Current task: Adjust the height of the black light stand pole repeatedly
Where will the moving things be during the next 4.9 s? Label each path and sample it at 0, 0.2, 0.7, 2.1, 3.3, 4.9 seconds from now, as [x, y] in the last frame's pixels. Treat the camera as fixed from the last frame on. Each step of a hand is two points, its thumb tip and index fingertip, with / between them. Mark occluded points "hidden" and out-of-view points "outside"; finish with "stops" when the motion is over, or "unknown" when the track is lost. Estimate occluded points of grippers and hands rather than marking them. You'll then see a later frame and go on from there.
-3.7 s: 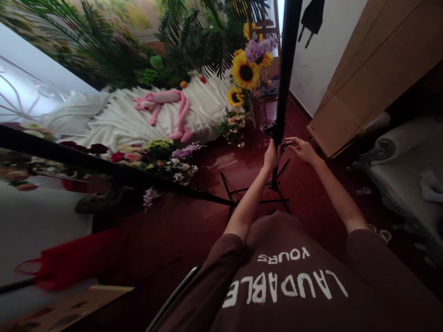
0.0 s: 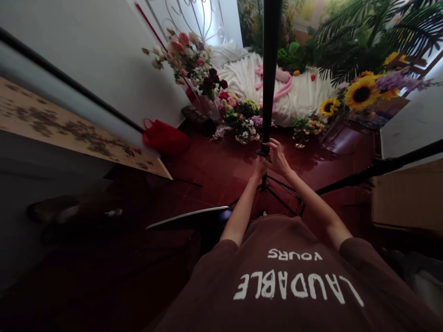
black light stand pole: [377, 168] [377, 168] [377, 168] [387, 166] outside [441, 143]
right hand: [264, 158]/[263, 145] [271, 163]/[273, 159] [271, 164]/[276, 167] unknown

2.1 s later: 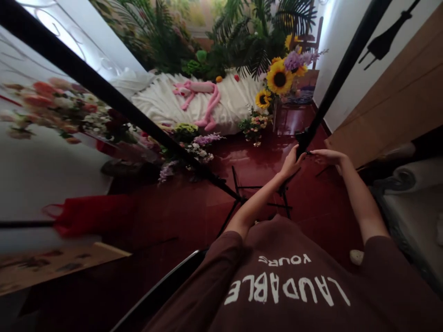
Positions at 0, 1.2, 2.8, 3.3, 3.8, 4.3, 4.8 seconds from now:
black light stand pole: [308, 135] [327, 97] [327, 101] stops
black light stand pole: [197, 167] [197, 167] [197, 167] [197, 167] [200, 170] [195, 165] [165, 134]
left hand: [304, 154]/[302, 145] [319, 121]/[316, 111] [225, 185]/[234, 189] [213, 173]/[214, 173] [212, 174]/[211, 173] [210, 172]/[208, 171] [181, 153]/[181, 147]

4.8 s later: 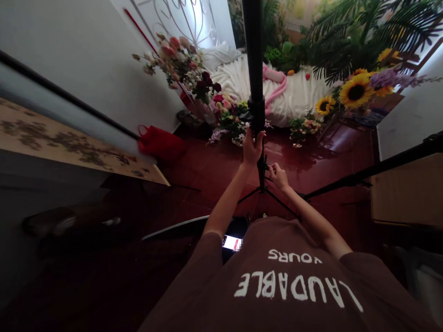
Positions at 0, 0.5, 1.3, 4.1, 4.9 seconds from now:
black light stand pole: [429, 146] [429, 146] [429, 146] [393, 167] [383, 168]
black light stand pole: [258, 113] [258, 120] stops
left hand: [261, 132]/[259, 127] [262, 139]/[260, 138] [274, 158]/[259, 148] unknown
right hand: [268, 166]/[269, 170] [267, 168]/[270, 167] [276, 172]/[275, 171] [361, 169]/[374, 157] [371, 182]/[373, 182]

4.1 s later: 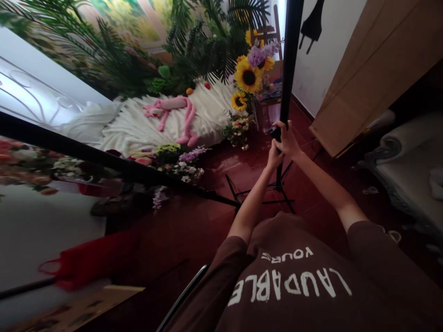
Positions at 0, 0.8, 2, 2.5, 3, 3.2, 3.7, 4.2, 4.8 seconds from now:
black light stand pole: [284, 124] [284, 127] [278, 131] stops
black light stand pole: [132, 169] [132, 169] [132, 169] [142, 173] [134, 170] [145, 167] [145, 180] [165, 183] [179, 187]
right hand: [275, 138]/[272, 123] [290, 141]/[293, 139] unknown

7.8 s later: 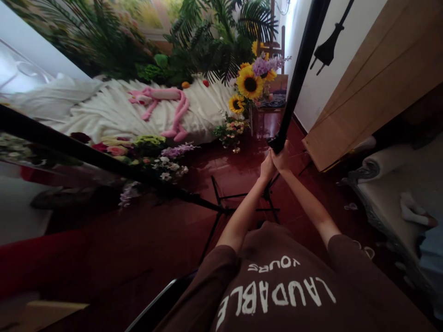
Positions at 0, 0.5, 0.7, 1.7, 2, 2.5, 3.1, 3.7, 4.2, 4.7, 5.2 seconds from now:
black light stand pole: [281, 138] [289, 106] [289, 106] [289, 107] [287, 114] stops
black light stand pole: [163, 186] [163, 186] [163, 186] [163, 186] [163, 186] [163, 186] [160, 188] [156, 191] [133, 177] [99, 167] [108, 168]
left hand: [277, 160]/[275, 150] [279, 157]/[277, 152] [279, 157]/[277, 152] [280, 157]/[278, 152] [269, 173]/[268, 169] [183, 202]/[175, 201] [182, 190]/[183, 192] [180, 193]/[181, 192] [153, 180]/[155, 181] [124, 175]/[142, 170] [129, 179]/[149, 172]

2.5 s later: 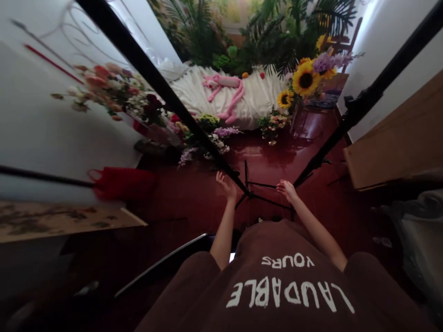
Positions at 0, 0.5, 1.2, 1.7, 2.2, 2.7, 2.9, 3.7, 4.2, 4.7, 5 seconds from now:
black light stand pole: [220, 161] [214, 159] [212, 160] [202, 144] [188, 130] [193, 132] [193, 134] [191, 127] stops
left hand: [227, 175]/[221, 172] [229, 165]/[228, 167] [227, 166]/[227, 166] [215, 150]/[214, 151] [201, 140]/[210, 140] [203, 144]/[214, 143] [209, 151]/[216, 148] [297, 180]/[298, 167] [324, 159]/[320, 154] stops
right hand: [281, 182]/[282, 181] [237, 171]/[237, 177] [231, 176]/[232, 175] [233, 175]/[231, 172] unknown

